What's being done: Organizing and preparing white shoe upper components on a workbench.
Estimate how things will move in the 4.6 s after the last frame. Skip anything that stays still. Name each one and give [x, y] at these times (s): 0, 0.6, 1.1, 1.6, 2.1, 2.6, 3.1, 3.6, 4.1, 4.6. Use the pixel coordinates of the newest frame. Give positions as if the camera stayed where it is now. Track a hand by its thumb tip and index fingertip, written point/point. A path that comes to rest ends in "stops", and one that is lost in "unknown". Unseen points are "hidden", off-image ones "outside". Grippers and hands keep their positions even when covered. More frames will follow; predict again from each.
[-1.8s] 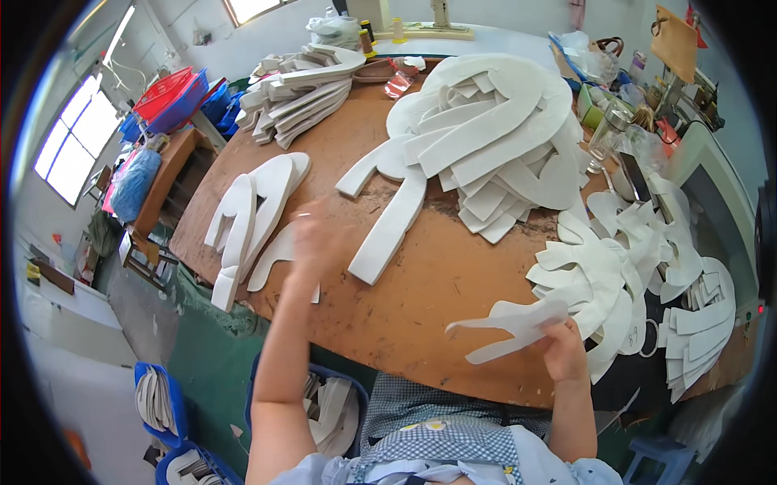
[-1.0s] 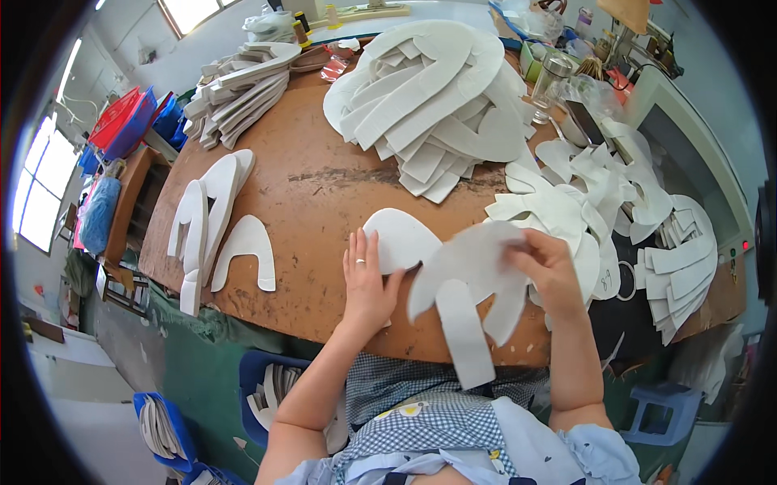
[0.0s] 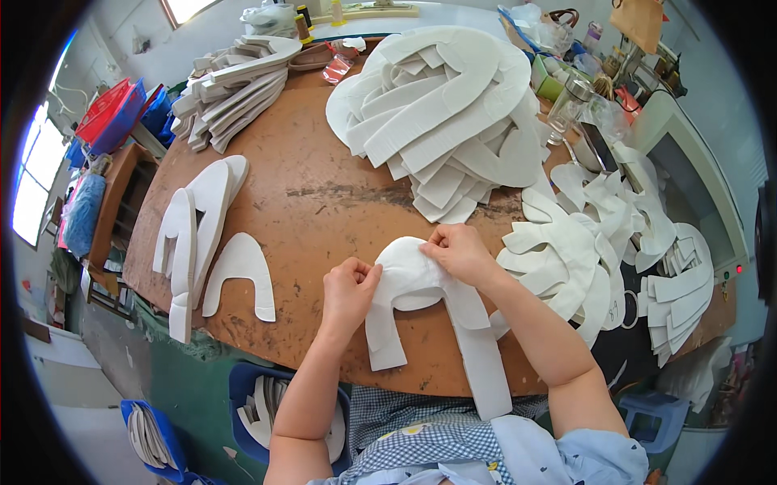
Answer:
thin white toe lining: [409, 264] [407, 265] [401, 265] [425, 259] [431, 260] [430, 258] [429, 263] [428, 269] [416, 283] [410, 284]
left hand: [378, 267]/[369, 278] [381, 291]/[364, 276] [372, 311]/[354, 294] [427, 305]/[425, 263] [435, 310]/[442, 270] unknown
right hand: [422, 247]/[433, 250] [419, 250]/[432, 246] [415, 258]/[431, 245] [446, 278]/[458, 251] [466, 290]/[476, 265] [467, 287]/[475, 263] [413, 285]/[414, 240] [444, 347]/[468, 298] [448, 309]/[462, 285] [454, 313]/[464, 306]

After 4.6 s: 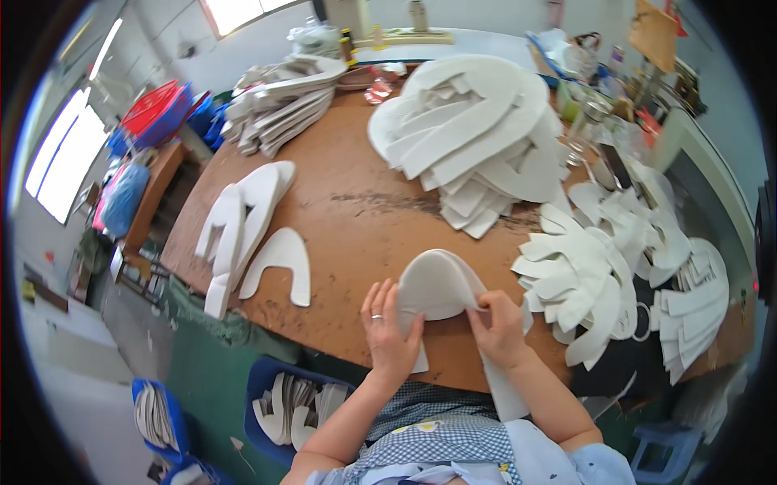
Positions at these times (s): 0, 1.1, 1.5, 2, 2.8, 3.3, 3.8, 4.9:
thin white toe lining: [432, 279] [237, 147] [341, 171] stops
white hook-shaped shoe upper: [447, 283] [248, 160] [368, 167] stops
thin white toe lining: hidden hidden hidden [626, 232] [640, 223] [647, 179] [492, 252] [436, 278]
left hand: [416, 317]/[395, 287] [235, 182]/[234, 180] [316, 198]/[302, 186] [410, 311]/[415, 293] [399, 323]/[403, 308] [417, 321]/[422, 306] [474, 280]/[458, 241] [409, 285]/[400, 295]
right hand: [471, 310]/[480, 304] [464, 351]/[460, 343] [552, 308]/[553, 296] [625, 248]/[631, 257] [657, 227]/[662, 231] [674, 174]/[678, 168] [524, 245]/[530, 248] [452, 265]/[463, 270]

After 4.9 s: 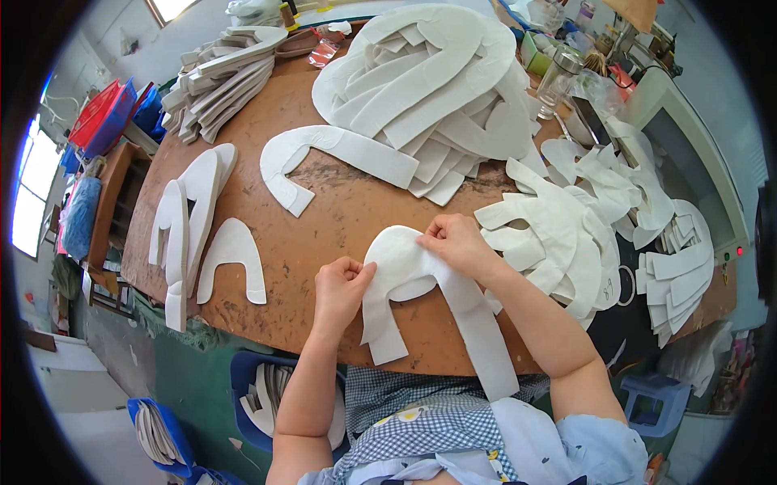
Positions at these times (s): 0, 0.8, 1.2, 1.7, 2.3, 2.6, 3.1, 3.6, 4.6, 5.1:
white hook-shaped shoe upper: [429, 261] [429, 261] [429, 261] [429, 261] [429, 261] [422, 258] [424, 269] [242, 122] [300, 129] [300, 129]
thin white toe lining: [402, 255] [396, 255] [397, 255] [418, 250] [400, 244] [402, 256] [405, 269] [231, 109] [271, 129] [271, 129]
left hand: [373, 266]/[365, 277] [369, 305]/[350, 284] [371, 302]/[351, 266] [432, 302]/[440, 261] [407, 265]/[383, 229] [389, 282]/[360, 259] [394, 301]/[379, 286] [225, 143]/[226, 142] [388, 287]/[386, 240] [399, 324]/[400, 286]
right hand: [419, 239]/[431, 243] [417, 238]/[431, 237] [418, 238]/[431, 236] [471, 279]/[477, 258] [416, 297]/[421, 247] [442, 290]/[459, 256] [447, 288]/[460, 272] [477, 337]/[456, 315] [526, 274]/[532, 266] [551, 253]/[566, 249]

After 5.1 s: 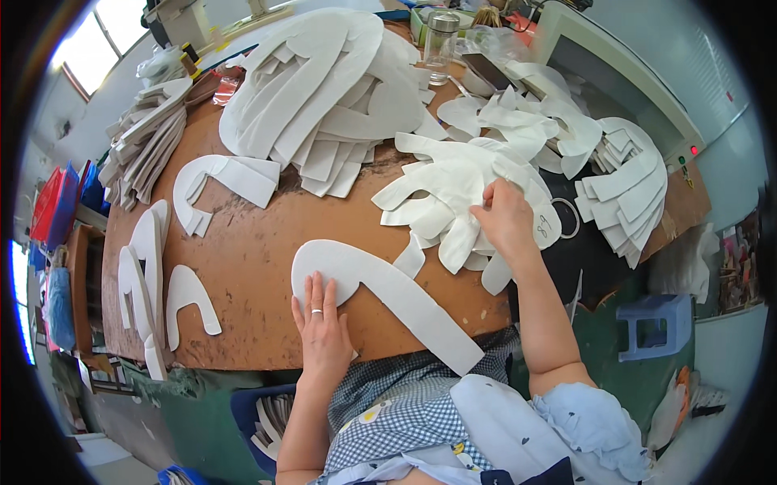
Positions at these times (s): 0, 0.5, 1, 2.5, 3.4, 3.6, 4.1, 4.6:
thin white toe lining: [461, 188] [443, 164] [306, 271] [287, 276] [329, 277] [323, 267] stops
left hand: [341, 319]/[329, 283] [358, 314]/[342, 283] [330, 290]/[333, 285] [297, 313]/[297, 306] [314, 304]/[317, 311] [306, 293]/[305, 306] [305, 293]/[302, 308] [313, 319]/[294, 311]
right hand: [473, 209]/[488, 201] [467, 207]/[466, 187] [356, 302]/[344, 271] [323, 315]/[318, 296] [350, 258]/[365, 261] [339, 248]/[354, 248] [336, 248]/[350, 248] [335, 246]/[349, 243]

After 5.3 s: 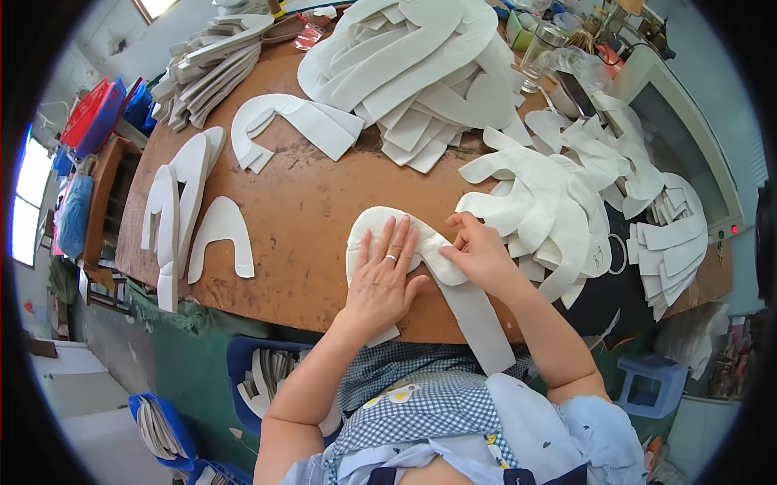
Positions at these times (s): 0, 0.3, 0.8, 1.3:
stack of white hook-shaped shoe uppers: [416, 245] [416, 245] [375, 248] [378, 244]
thin white toe lining: [398, 228] [385, 227] [381, 230] [374, 230]
left hand: [422, 279]/[413, 230] [419, 276]/[410, 231] [371, 255]/[349, 238] [392, 270]/[387, 261]
right hand: [440, 252]/[449, 228] [435, 248]/[439, 212] [404, 249]/[407, 217] [388, 243]/[400, 246]

